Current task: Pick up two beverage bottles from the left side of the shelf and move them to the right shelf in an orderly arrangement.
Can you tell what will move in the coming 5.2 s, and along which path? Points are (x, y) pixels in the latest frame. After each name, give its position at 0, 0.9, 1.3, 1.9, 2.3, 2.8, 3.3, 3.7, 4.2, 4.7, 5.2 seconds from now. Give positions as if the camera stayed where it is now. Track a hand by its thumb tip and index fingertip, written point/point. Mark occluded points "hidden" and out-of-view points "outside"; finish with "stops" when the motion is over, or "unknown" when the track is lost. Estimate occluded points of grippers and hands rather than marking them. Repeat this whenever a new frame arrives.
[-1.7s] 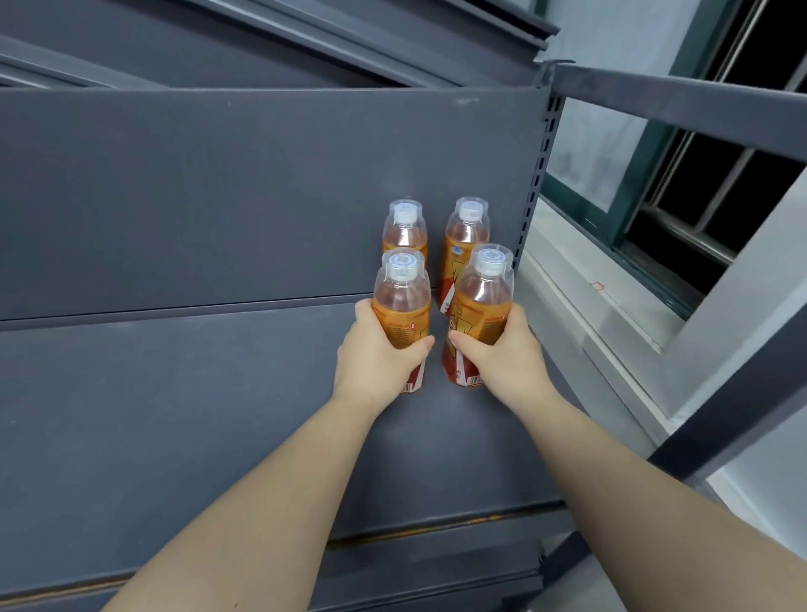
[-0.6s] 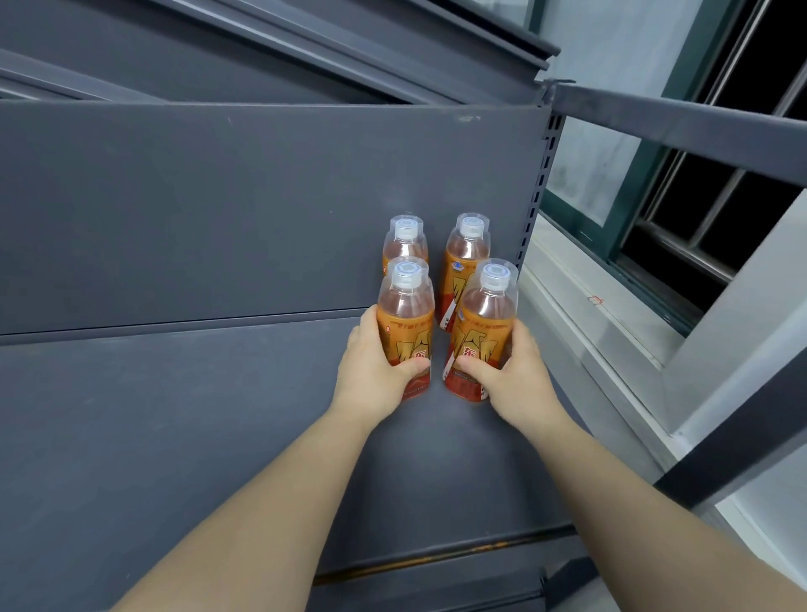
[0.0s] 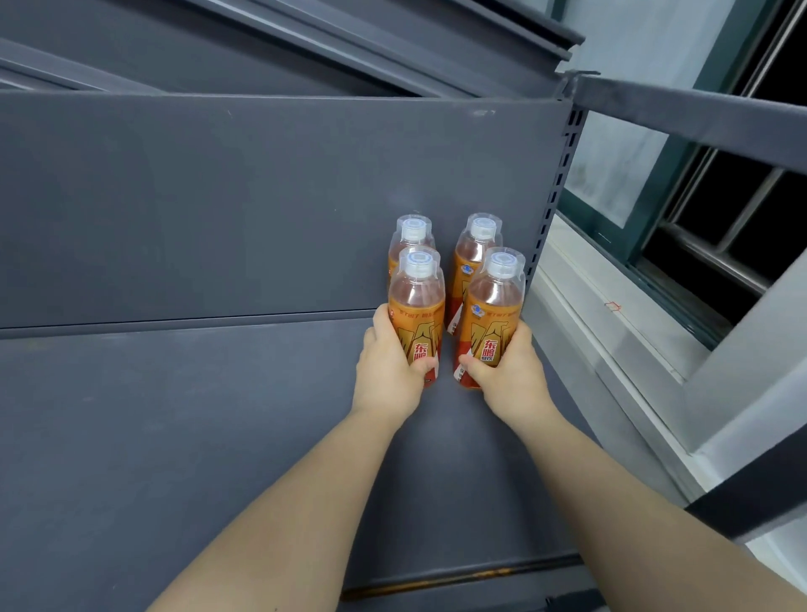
orange drink bottle with clear cap: (490, 318) (480, 304) (479, 302) (479, 320) (479, 320) hidden hidden hidden hidden hidden hidden
left hand: (436, 354)/(397, 307) (432, 344)/(397, 299) (424, 351)/(366, 313) (242, 401)/(210, 366) outside outside unknown
right hand: (460, 351)/(499, 317) (457, 338)/(489, 304) (473, 340)/(509, 324) (266, 398)/(285, 350) outside outside unknown

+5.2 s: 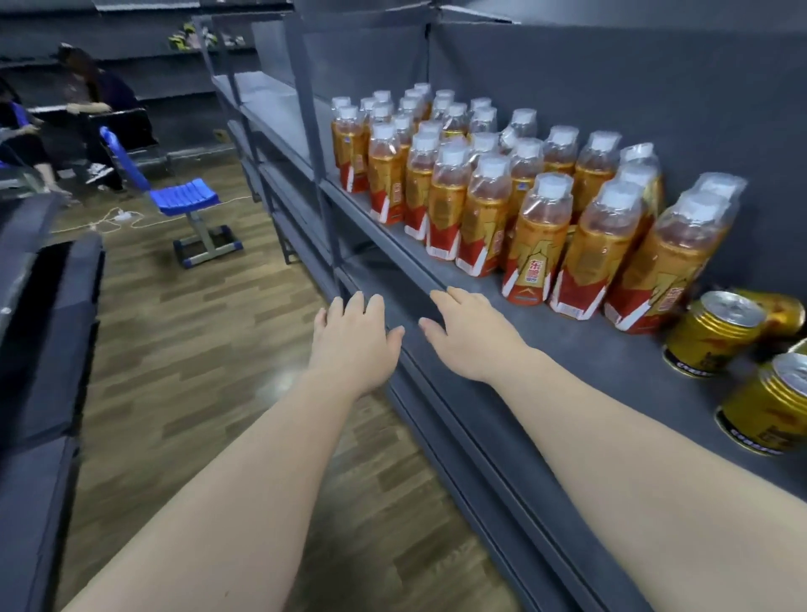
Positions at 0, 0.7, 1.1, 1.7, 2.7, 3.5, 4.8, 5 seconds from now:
orange drink bottle with clear cap: (537, 240) (537, 240) (548, 235) (546, 237) (556, 247) (717, 373) hidden hidden
orange drink bottle with clear cap: (596, 250) (596, 250) (602, 248) (599, 247) (609, 273) (802, 461) hidden hidden
left hand: (399, 324)/(376, 301) (532, 271)/(514, 229) (556, 264)/(520, 224) (552, 267)/(524, 231) (564, 282)/(544, 235) (696, 423)/(713, 345) unknown
right hand: (423, 317)/(435, 295) (563, 293)/(588, 286) (563, 271)/(629, 257) (568, 255)/(615, 260) (571, 277)/(640, 267) (730, 433)/outside unknown

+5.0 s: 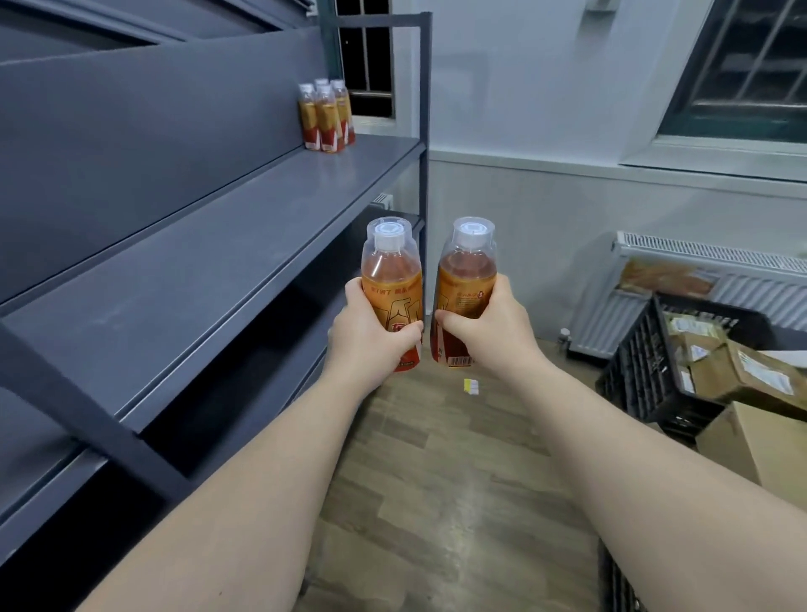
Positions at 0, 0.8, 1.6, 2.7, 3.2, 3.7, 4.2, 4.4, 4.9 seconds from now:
orange drink bottle with clear cap: (392, 293) (428, 202) (477, 153) (470, 118) (437, 111) (383, 113) (363, 114) (360, 114) (354, 114)
orange drink bottle with clear cap: (464, 291) (478, 202) (521, 153) (499, 116) (462, 107) (409, 107) (379, 110) (372, 110) (362, 111)
left hand: (423, 320)/(374, 280) (446, 220)/(416, 194) (492, 168)/(465, 148) (481, 128)/(459, 115) (447, 122)/(422, 113) (394, 121)/(366, 116) (372, 122)/(348, 120) (368, 122)/(345, 120) (363, 124)/(339, 121)
right hand: (436, 309)/(469, 280) (459, 216)/(487, 201) (505, 164)/(524, 153) (488, 126)/(498, 117) (454, 118)/(458, 108) (405, 116)/(403, 105) (375, 118)/(372, 108) (368, 119)/(365, 109) (360, 121)/(355, 111)

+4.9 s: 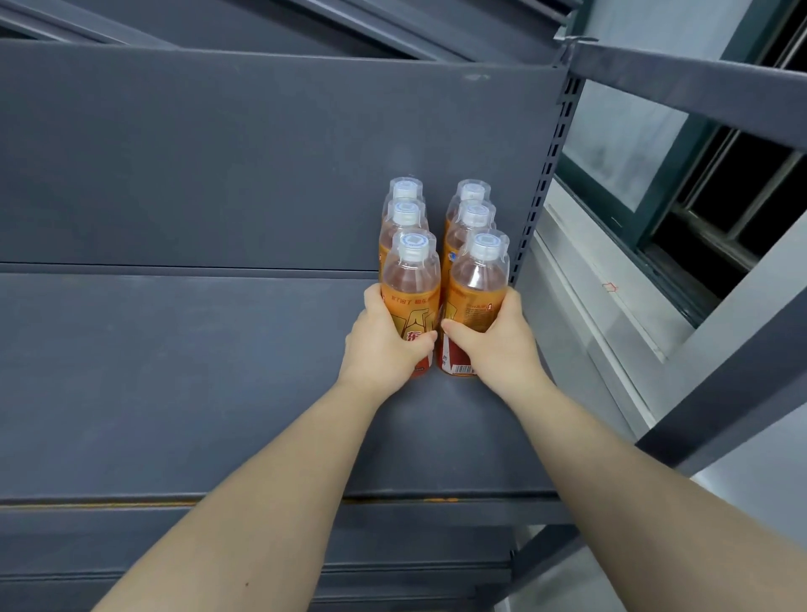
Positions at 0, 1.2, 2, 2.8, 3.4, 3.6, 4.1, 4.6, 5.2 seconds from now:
left hand: (438, 328)/(392, 287) (433, 330)/(389, 284) (428, 323)/(388, 284) (429, 328)/(388, 284) (348, 352)/(315, 323) (242, 388)/(208, 368) outside outside unknown
right hand: (444, 317)/(485, 286) (446, 330)/(484, 294) (444, 326)/(482, 294) (445, 330)/(482, 297) (383, 380)/(383, 372) (280, 409)/(284, 354) outside outside outside

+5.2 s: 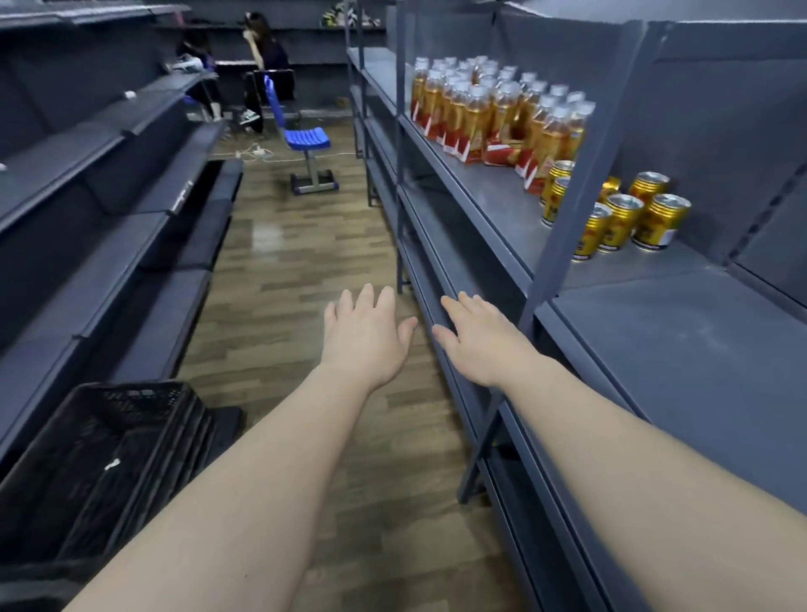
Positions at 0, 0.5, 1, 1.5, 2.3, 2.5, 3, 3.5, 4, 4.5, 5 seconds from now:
orange drink bottle with clear cap: (538, 143) (538, 143) (538, 143) (538, 143) (538, 143) (538, 143) (541, 137) (553, 145) (534, 147) (514, 152) (514, 166)
orange drink bottle with clear cap: (550, 154) (550, 154) (550, 154) (550, 154) (550, 154) (550, 154) (553, 150) (558, 154) (544, 153) (526, 160) (513, 168)
left hand: (409, 319)/(383, 299) (359, 255)/(342, 242) (340, 207)/(330, 201) (360, 167)/(351, 160) (467, 151)/(473, 142) (486, 150)/(497, 136) (523, 142)/(524, 123) (541, 150)/(538, 129) (525, 147)/(521, 134) (503, 150)/(508, 130) (491, 162)/(509, 142)
right hand: (436, 323)/(446, 294) (380, 256)/(390, 238) (360, 205)/(373, 200) (377, 168)/(387, 162) (472, 152)/(493, 145) (491, 154)/(512, 148) (524, 158)/(562, 159) (533, 153)/(564, 158) (521, 152)/(550, 155) (504, 155)/(535, 159) (494, 163)/(518, 168)

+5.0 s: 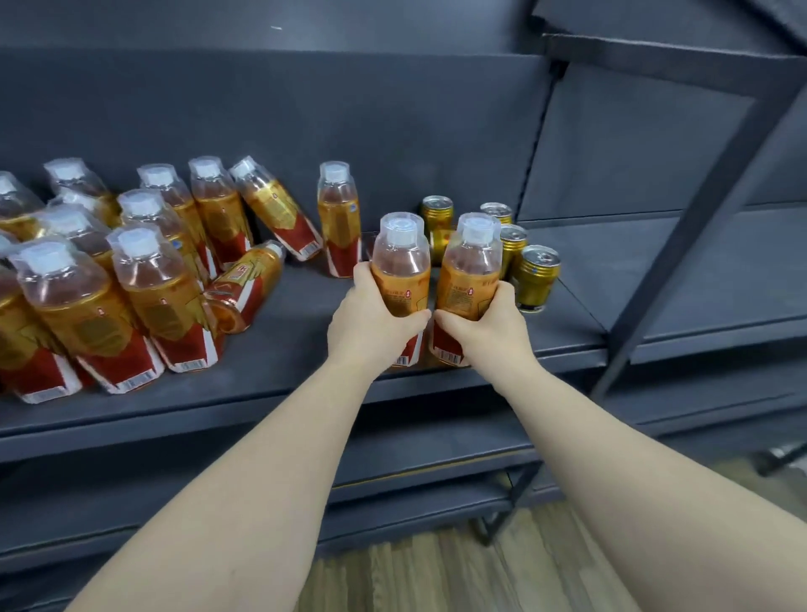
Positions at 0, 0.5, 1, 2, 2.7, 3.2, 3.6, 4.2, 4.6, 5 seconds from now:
orange drink bottle with clear cap: (401, 288) (626, 329) outside outside outside outside outside outside outside outside
orange drink bottle with clear cap: (467, 288) (717, 358) outside outside outside outside outside outside outside outside
left hand: (432, 307)/(382, 267) (669, 365)/(615, 303) outside outside outside outside outside outside outside outside
right hand: (434, 305)/(477, 282) (662, 363)/(725, 356) outside outside outside outside outside outside outside outside

